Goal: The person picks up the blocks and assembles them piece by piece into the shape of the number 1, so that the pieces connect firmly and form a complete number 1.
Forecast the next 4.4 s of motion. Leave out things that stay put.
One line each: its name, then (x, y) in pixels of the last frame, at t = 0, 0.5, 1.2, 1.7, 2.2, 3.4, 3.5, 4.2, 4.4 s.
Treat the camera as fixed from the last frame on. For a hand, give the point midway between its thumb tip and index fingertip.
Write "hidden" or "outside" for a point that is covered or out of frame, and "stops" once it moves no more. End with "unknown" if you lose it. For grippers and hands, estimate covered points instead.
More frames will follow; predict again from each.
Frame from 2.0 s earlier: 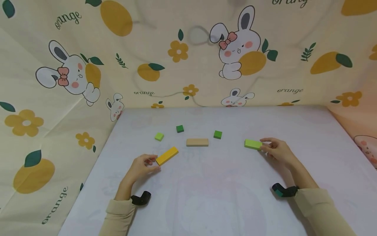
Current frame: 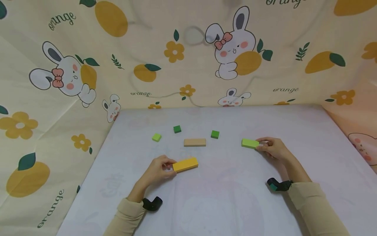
long yellow block: (186, 165) (197, 172) (211, 182) (218, 188) stops
left hand: (180, 169) (191, 174) (204, 182) (210, 188) stops

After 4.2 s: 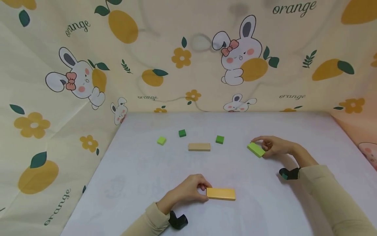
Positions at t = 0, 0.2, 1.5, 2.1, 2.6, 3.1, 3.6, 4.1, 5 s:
light green rectangular block: (256, 149) (256, 150) (254, 156) (245, 165) (238, 169) (233, 170) (227, 173) (223, 176) (220, 179)
right hand: (260, 150) (261, 149) (260, 157) (251, 166) (244, 169) (238, 170) (232, 173) (228, 176) (225, 179)

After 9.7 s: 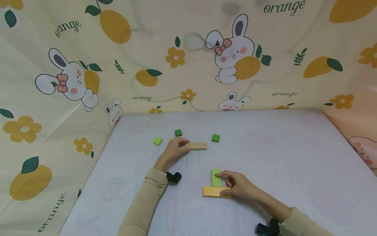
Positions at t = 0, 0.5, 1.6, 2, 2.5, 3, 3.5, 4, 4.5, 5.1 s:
long natural wood block: (196, 146) (196, 148) (197, 153) (198, 153) (198, 153) (198, 153) (198, 153) (198, 154) (199, 154) (203, 154)
left hand: (193, 146) (193, 149) (197, 156) (199, 153) (201, 153) (202, 153) (201, 154) (200, 154) (201, 153) (206, 153)

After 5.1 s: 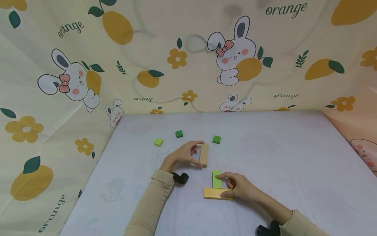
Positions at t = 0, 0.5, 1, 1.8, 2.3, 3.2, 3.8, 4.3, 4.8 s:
long natural wood block: (204, 155) (207, 155) (211, 155) (215, 158) (215, 159) (214, 159) stops
left hand: (207, 154) (210, 154) (214, 154) (218, 157) stops

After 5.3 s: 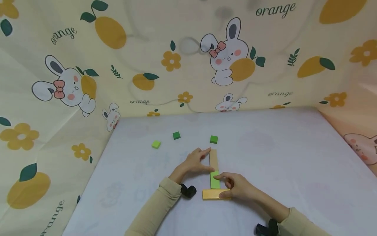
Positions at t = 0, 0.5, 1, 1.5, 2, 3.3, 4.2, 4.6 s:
left hand: (216, 159) (217, 159) (216, 167) (219, 188) stops
right hand: (220, 187) (220, 187) (223, 181) (226, 169) (225, 153) (218, 138) stops

